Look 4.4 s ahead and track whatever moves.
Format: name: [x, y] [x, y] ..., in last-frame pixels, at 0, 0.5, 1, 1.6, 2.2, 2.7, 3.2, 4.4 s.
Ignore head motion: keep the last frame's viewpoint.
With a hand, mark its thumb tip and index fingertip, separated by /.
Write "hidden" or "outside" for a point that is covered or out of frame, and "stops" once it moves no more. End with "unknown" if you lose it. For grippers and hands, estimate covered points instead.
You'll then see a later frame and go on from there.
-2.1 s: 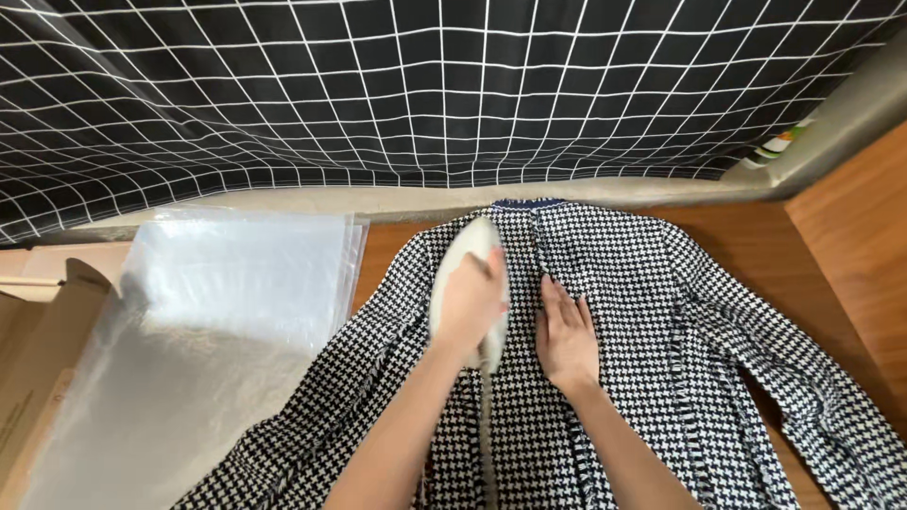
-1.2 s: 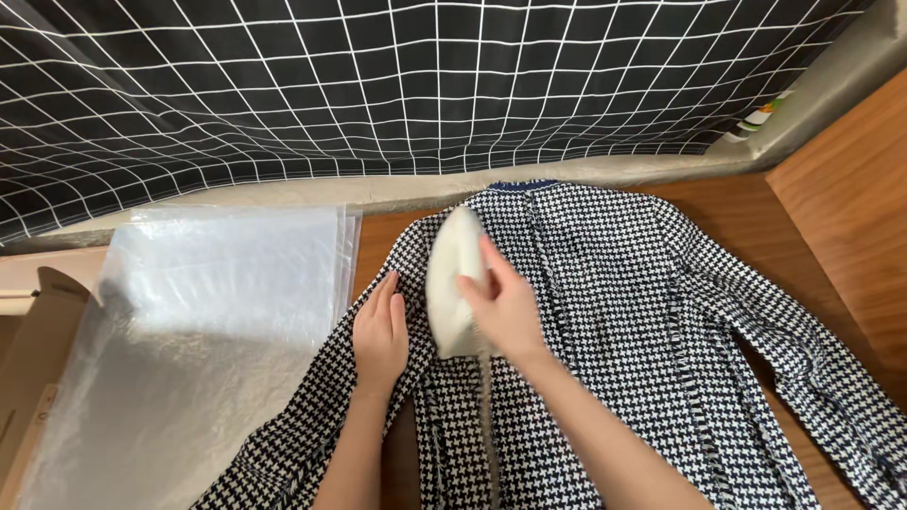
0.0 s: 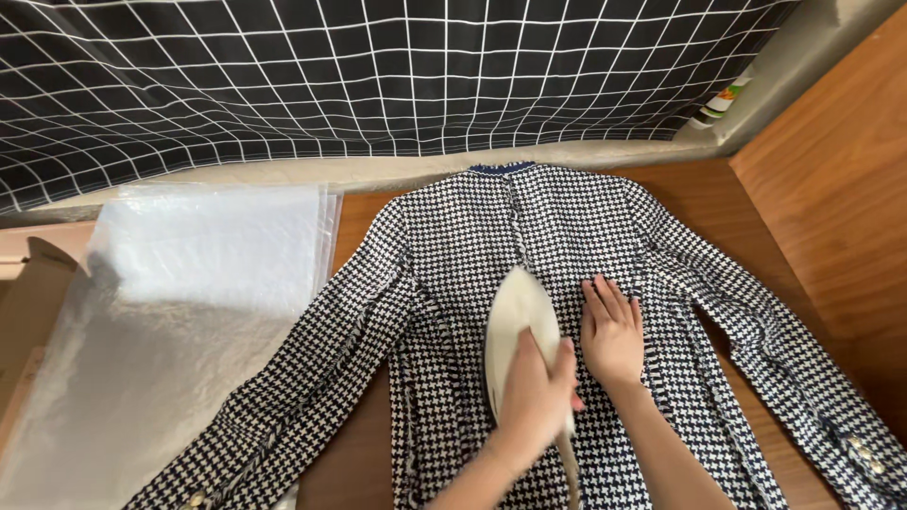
white electric iron: [524, 347] [419, 370] [413, 374] [531, 364] [554, 460] [484, 501] [449, 509] outside
left hand: [571, 339]/[559, 340] [438, 352]/[433, 349] [371, 353]/[369, 333] [434, 324]/[404, 319] [594, 443]/[555, 421] [499, 489]/[450, 468] [382, 495]/[388, 476] outside
right hand: [588, 309]/[586, 284] [587, 307]/[585, 283] [378, 398]/[426, 330] [528, 351]/[547, 317] [613, 385]/[599, 366] [609, 376]/[596, 361] [511, 446]/[509, 404] outside/[460, 454]

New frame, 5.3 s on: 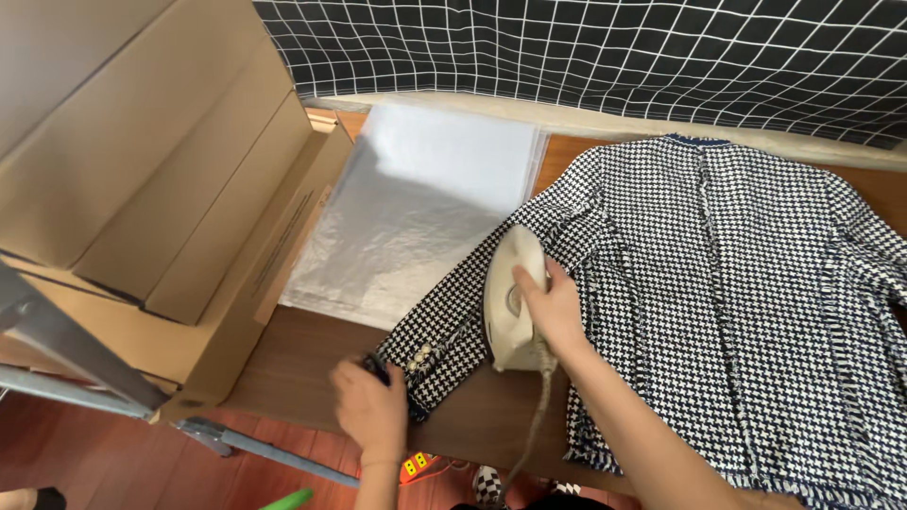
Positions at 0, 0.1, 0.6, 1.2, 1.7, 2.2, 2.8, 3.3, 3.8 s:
white electric iron: [516, 300] [517, 296] [529, 236] [555, 204] [556, 207] [481, 317] [426, 376] [695, 355] outside
left hand: [388, 366]/[359, 365] [391, 352]/[369, 315] [461, 325]/[454, 294] [452, 263]/[445, 256] [556, 195]/[548, 168] [478, 309]/[450, 278] [432, 364]/[418, 348] [767, 348]/[741, 337] outside
right hand: [519, 269]/[524, 261] [518, 263]/[519, 270] [539, 191]/[535, 203] [618, 225]/[619, 215] [612, 256]/[613, 232] [613, 256]/[611, 234] [613, 259]/[614, 238] [792, 359]/[719, 352] outside

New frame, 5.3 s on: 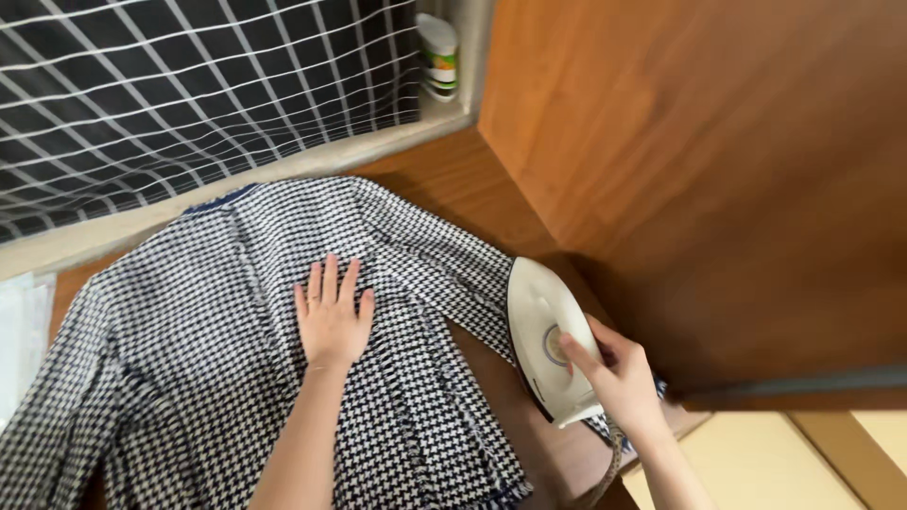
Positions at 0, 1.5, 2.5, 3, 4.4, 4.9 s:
white electric iron: [553, 341] [565, 391] [401, 226] [465, 299] outside outside
left hand: [370, 291]/[356, 261] [598, 380]/[587, 385] [406, 190]/[408, 199] [475, 289]/[461, 300] outside outside
right hand: [563, 337]/[577, 368] [616, 383]/[610, 359] [593, 390]/[592, 363] [594, 389]/[594, 363] outside outside

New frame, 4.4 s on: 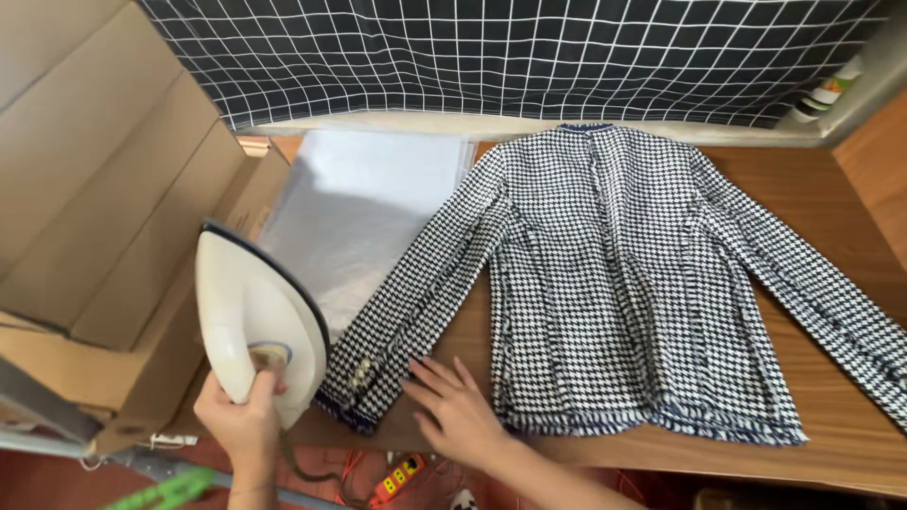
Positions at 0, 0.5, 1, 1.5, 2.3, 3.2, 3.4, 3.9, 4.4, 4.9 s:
white electric iron: [259, 326] [226, 321] [234, 333] [232, 348] [268, 358] stops
houndstooth jacket: [621, 269] [621, 269] [616, 263] [623, 271] [704, 335] [733, 416] [720, 434] outside outside [619, 468]
left hand: [274, 365]/[267, 364] [248, 370]/[244, 363] [259, 369]/[264, 370] [268, 380]/[220, 417] [576, 304]/[554, 283] [612, 334]/[654, 345] [605, 347]/[618, 335] outside/[557, 503] outside [567, 471]/[541, 459]
right hand: [417, 415]/[401, 383] [375, 431]/[369, 363] [484, 288]/[487, 266] [628, 313]/[632, 312] [810, 422]/[855, 426] outside outside outside outside [851, 500]/[859, 481]

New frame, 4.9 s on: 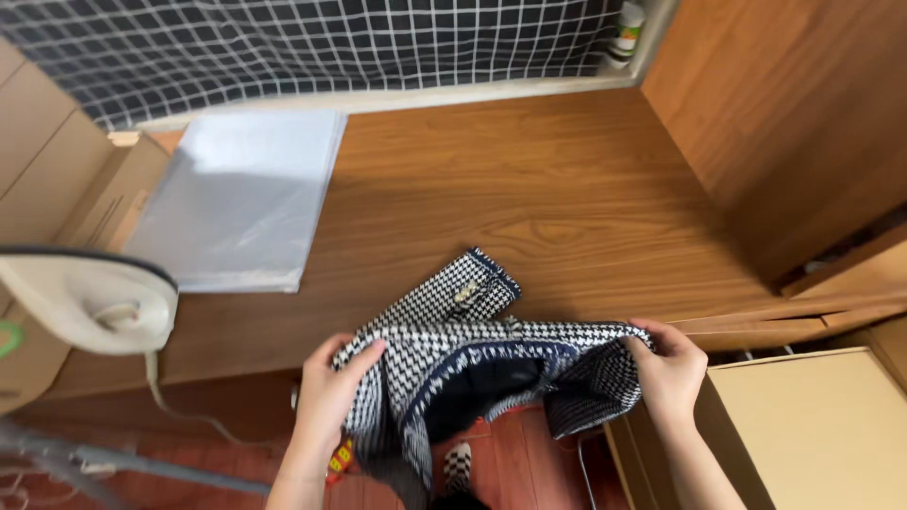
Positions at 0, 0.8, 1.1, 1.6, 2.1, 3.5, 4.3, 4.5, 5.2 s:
houndstooth jacket: [482, 368] outside [492, 444] [495, 260] [449, 198] [486, 216] [483, 206] [478, 188] [474, 218]
left hand: [381, 341]/[370, 342] outside [352, 499]/outside [354, 120]/[327, 141] [394, 108]/[365, 79] [276, 283]/[259, 296] [437, 216]/[437, 209] [375, 186]/[400, 218] [367, 203]/[364, 217]
right hand: [629, 337]/[632, 321] [561, 388]/[561, 374] [632, 325]/[637, 310] [591, 94]/[604, 79] [516, 108]/[523, 74] [545, 203]/[545, 179] [486, 238]/[508, 199] [474, 176]/[483, 163] [533, 247]/[542, 238]

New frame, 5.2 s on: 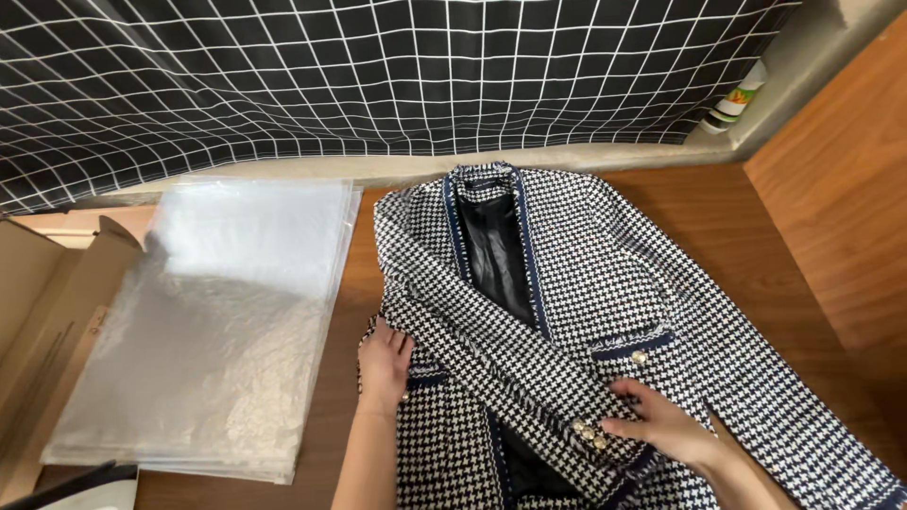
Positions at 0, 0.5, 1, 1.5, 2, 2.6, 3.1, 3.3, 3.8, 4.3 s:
houndstooth jacket: [517, 347] [511, 345] [496, 339] [506, 345] [513, 347] [501, 351] [500, 344] [500, 340] [499, 336] [492, 326]
left hand: [380, 322]/[376, 325] [384, 232]/[375, 255] [376, 233]/[352, 222] [432, 295]/[414, 269] [570, 351]/[563, 321] [553, 422]/[488, 376] [466, 354]/[454, 347] [386, 356]/[384, 335] [427, 456]/[401, 462] [383, 262]/[359, 276]
right hand: [602, 422]/[607, 384] [599, 404]/[598, 386] [594, 395]/[606, 368] [663, 365]/[680, 339] [816, 351]/[814, 358] [490, 362]/[479, 338] [616, 276]/[584, 307] [651, 268]/[612, 301] [592, 262]/[584, 276] [555, 212]/[590, 213]

